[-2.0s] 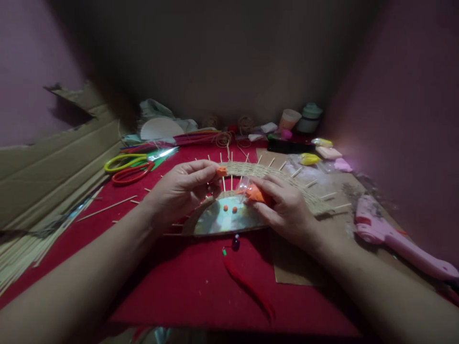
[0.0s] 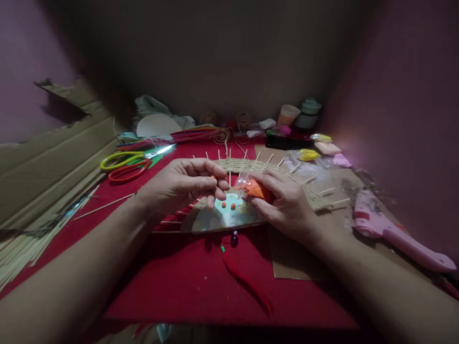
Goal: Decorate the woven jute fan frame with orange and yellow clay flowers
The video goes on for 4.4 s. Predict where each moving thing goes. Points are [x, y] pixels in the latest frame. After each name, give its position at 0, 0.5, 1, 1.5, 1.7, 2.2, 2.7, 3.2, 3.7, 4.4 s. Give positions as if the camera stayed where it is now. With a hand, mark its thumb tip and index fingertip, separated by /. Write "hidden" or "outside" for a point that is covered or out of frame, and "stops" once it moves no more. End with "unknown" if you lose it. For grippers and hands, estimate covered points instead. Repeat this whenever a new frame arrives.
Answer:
left hand: [220, 184]/[225, 177] [216, 190]/[221, 188] [214, 204]/[215, 195] [218, 202]/[222, 201] [217, 207]/[220, 202] [219, 193]/[214, 203] [213, 214]/[213, 213] [215, 213]/[212, 209] [218, 205]/[214, 213] [225, 189]/[227, 188]

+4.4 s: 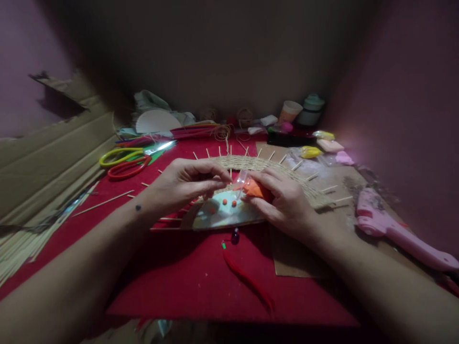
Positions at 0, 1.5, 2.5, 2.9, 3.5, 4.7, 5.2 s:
left hand: [226, 186]/[229, 185] [217, 172]/[209, 173] [214, 165]/[221, 163] [211, 167]/[214, 168] [226, 200]/[223, 194] [225, 209]/[226, 210] [234, 191]/[237, 186]

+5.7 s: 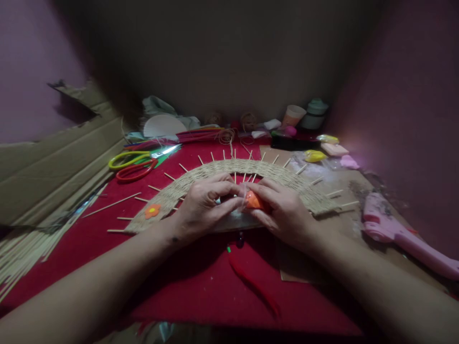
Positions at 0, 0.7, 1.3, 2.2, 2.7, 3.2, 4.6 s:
bag of orange clay: [252, 200] [258, 192] [258, 192] [258, 191] [260, 186] hidden [317, 170]
left hand: [241, 197]/[245, 200] [219, 170]/[216, 171] [220, 164]/[225, 160] [220, 165]/[220, 170] [218, 168]/[218, 164] [205, 156]/[209, 148] [162, 187]/[165, 187]
right hand: [249, 206]/[243, 187] [256, 196]/[250, 182] [255, 197]/[249, 182] [256, 197]/[249, 182] [259, 193]/[252, 170] unknown

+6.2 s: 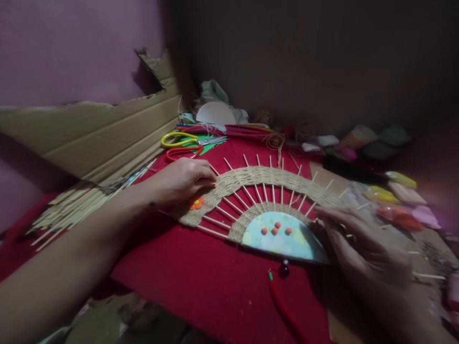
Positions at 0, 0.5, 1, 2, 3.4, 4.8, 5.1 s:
small orange clay ball: [264, 231] [264, 231] [264, 231] hidden [219, 189] stops
left hand: [216, 184]/[216, 187] [208, 194]/[211, 198] [207, 180]/[209, 181] unknown
right hand: [326, 223]/[318, 216] [327, 223]/[317, 214] [327, 224]/[316, 215] [240, 191]/[234, 192] [224, 190]/[218, 196] [276, 228]/[272, 237] [252, 196]/[247, 201]

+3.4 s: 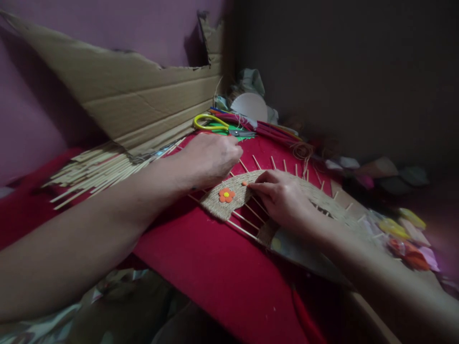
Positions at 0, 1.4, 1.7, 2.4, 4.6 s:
right hand: [256, 188]/[245, 193] [310, 240]/[302, 247] [292, 202]/[285, 207] [256, 183]/[249, 184] [265, 188]/[253, 196]

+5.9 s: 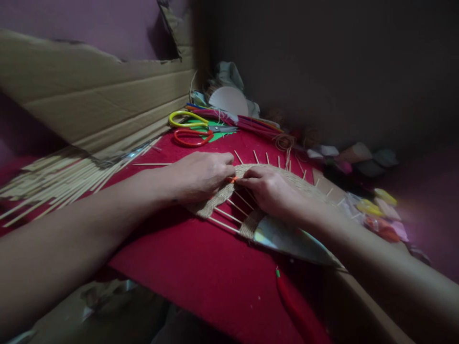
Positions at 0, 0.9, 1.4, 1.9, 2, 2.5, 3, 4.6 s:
left hand: [227, 179]/[231, 180] [226, 168]/[220, 170] [221, 167]/[217, 166] stops
right hand: [247, 185]/[233, 188] [287, 212]/[283, 217] [239, 171]/[233, 170] [237, 170]/[229, 175] [240, 172]/[228, 177] [242, 178]/[231, 185] [248, 178]/[225, 178] [229, 155]/[226, 147]

